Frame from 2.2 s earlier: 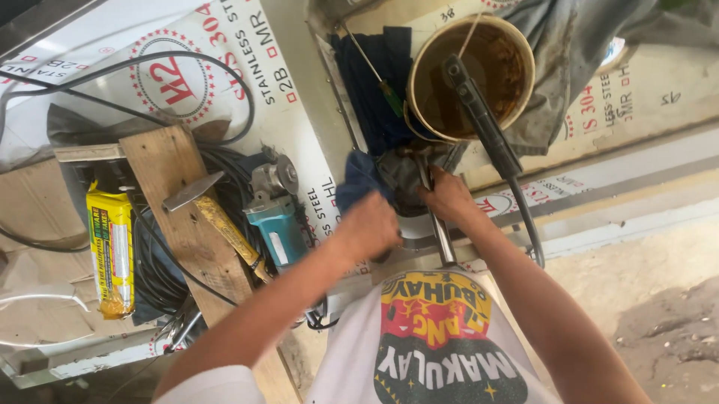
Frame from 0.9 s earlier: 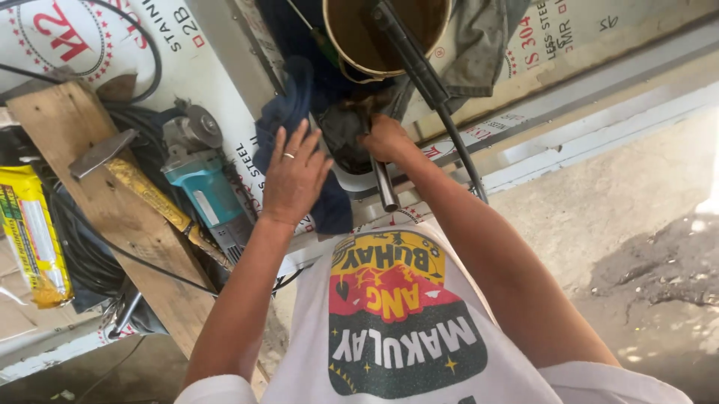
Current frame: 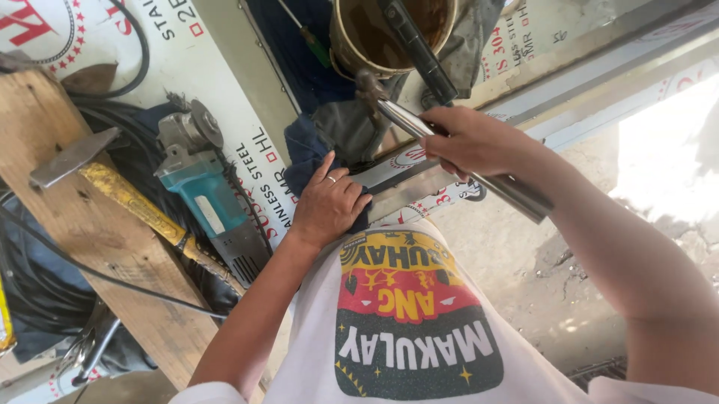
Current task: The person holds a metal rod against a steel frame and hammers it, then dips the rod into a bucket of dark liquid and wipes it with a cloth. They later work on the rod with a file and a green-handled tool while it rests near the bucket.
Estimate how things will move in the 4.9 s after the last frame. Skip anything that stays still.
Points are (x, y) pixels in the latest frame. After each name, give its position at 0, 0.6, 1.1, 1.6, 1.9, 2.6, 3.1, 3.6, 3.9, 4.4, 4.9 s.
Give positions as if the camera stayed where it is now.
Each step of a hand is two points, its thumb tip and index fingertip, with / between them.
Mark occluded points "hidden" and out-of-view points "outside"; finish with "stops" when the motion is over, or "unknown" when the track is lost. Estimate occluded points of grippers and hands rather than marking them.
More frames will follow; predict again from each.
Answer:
dark blue rag: (317, 160) (312, 160) (336, 158) (325, 92) outside outside outside outside outside outside outside
ball-peen hammer with steel pipe handle: (440, 141) (424, 152) (399, 127) (413, 113) (415, 100) (417, 109) (437, 121) outside outside outside outside
left hand: (370, 196)/(355, 193) (368, 192)/(354, 183) (346, 156)/(323, 117) (327, 62)/(295, 26) outside outside outside outside outside outside outside
right hand: (423, 141)/(415, 132) (412, 150)/(411, 143) (387, 127)/(390, 112) (392, 131)/(385, 107) (392, 126)/(386, 103) (394, 131)/(388, 103) (401, 139)/(391, 112) (540, 25)/outside outside (453, 23)/outside outside

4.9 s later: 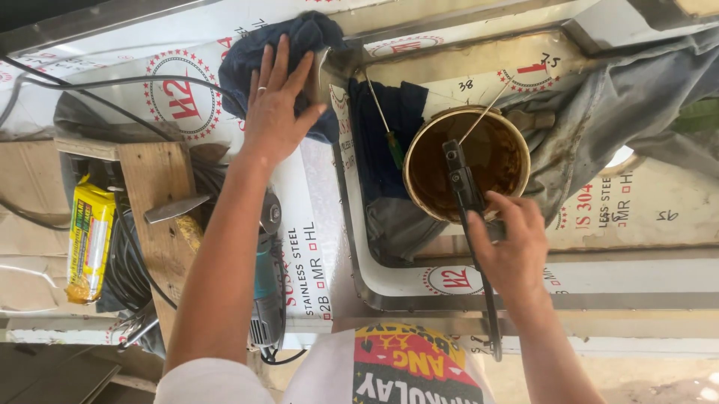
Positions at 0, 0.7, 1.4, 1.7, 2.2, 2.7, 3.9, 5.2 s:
dark blue rag: (281, 74) (280, 76) (277, 70) (288, 54) (290, 38) (307, 54) (290, 57) (295, 53)
ball-peen hammer with steel pipe handle: (528, 140) (528, 140) (528, 140) (530, 181) (564, 192) (545, 327) (325, 128) (320, 132)
left hand: (319, 99)/(305, 45) (331, 86)/(315, 44) (327, 58)/(312, 43) (332, 52)/(319, 36) (325, 41)/(318, 29) (327, 37)/(329, 24) (321, 38)/(338, 4) (324, 34)/(338, 1)
right hand: (474, 214)/(491, 194) (456, 206)/(477, 176) (470, 197)/(493, 177) (530, 165)/(534, 176) (533, 166)/(539, 178) (476, 282)/(471, 254) (344, 87)/(351, 86) (342, 82)/(345, 83)

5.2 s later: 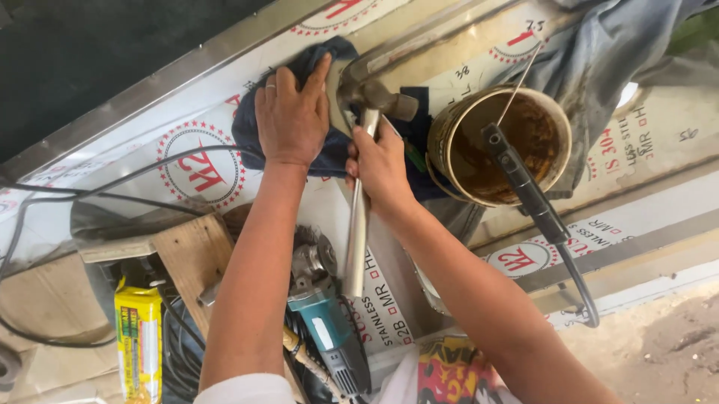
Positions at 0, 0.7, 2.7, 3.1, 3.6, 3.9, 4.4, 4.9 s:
dark blue rag: (294, 112) (288, 114) (264, 126) (264, 126) (264, 126) (264, 126) (264, 126) (275, 138)
ball-peen hammer with steel pipe handle: (363, 185) (624, 203) (556, 168) (555, 168) stops
left hand: (320, 87)/(328, 53) (338, 90)/(324, 55) unknown
right hand: (355, 127)/(357, 126) (608, 156)/(608, 160) (525, 135)/(546, 123) (524, 135)/(544, 126) (524, 134)/(546, 123) (521, 133)/(543, 124) (519, 141)/(544, 129) (519, 148)/(544, 131)

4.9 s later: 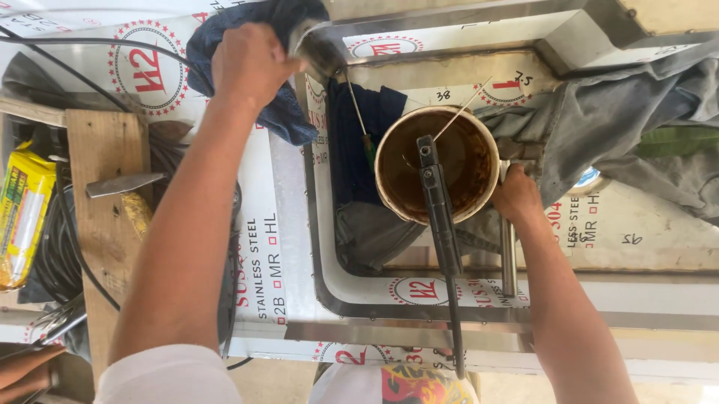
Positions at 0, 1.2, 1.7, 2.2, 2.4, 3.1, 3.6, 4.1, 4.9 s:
dark blue rag: (253, 67) (250, 72) (251, 73) (249, 69) (252, 68) (269, 41) (265, 43) (266, 40) (270, 47)
left hand: (305, 51)/(282, 47) (298, 63)/(267, 61) (298, 61)/(268, 59) (298, 59)/(267, 55) (300, 58)/(270, 55) (316, 39)/(279, 47) (309, 39)/(273, 50) (309, 36)/(271, 48) (301, 46)/(268, 56)
right hand: (484, 181)/(514, 176) (483, 179)/(512, 174) (482, 179)/(512, 176) (482, 179)/(512, 174) (482, 180)/(514, 175) (495, 180)/(528, 176) (495, 181)/(525, 178) (496, 180)/(523, 177) (500, 182)/(529, 179)

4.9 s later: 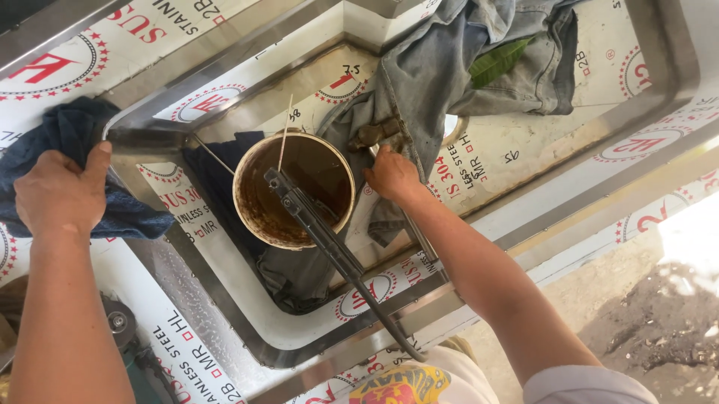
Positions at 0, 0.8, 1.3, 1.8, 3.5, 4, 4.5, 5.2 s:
dark blue rag: (73, 174) (66, 196) (59, 203) (56, 200) outside stops
ball-peen hammer with steel pipe handle: (399, 193) (396, 200) (393, 198) (393, 198) (385, 199) stops
left hand: (102, 158)/(77, 183) (102, 158)/(72, 186) (98, 162)/(73, 191) (68, 152)/(66, 184) (44, 128)/outside unknown

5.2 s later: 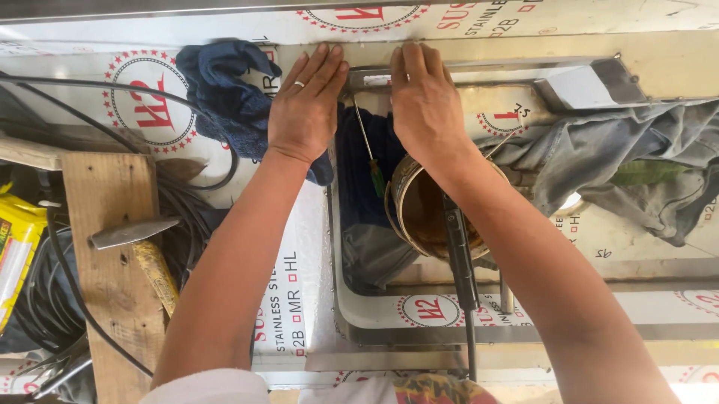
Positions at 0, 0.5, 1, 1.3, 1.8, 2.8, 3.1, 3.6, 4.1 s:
left hand: (333, 85)/(346, 62) (330, 83)/(346, 61) (331, 86)/(349, 62) (340, 82)/(359, 60) (407, 61)/(402, 38) (444, 75)/(479, 52) (457, 60)/(475, 44) (447, 73)/(469, 51) (412, 199)/(402, 180)
right hand: (401, 89)/(403, 48) (401, 86)/(404, 52) (431, 122)/(437, 102) (495, 254)/(495, 243) (584, 324)/(591, 326) (585, 318)/(583, 328) (588, 317)/(586, 328) (587, 321)/(585, 333) (587, 316)/(585, 327)

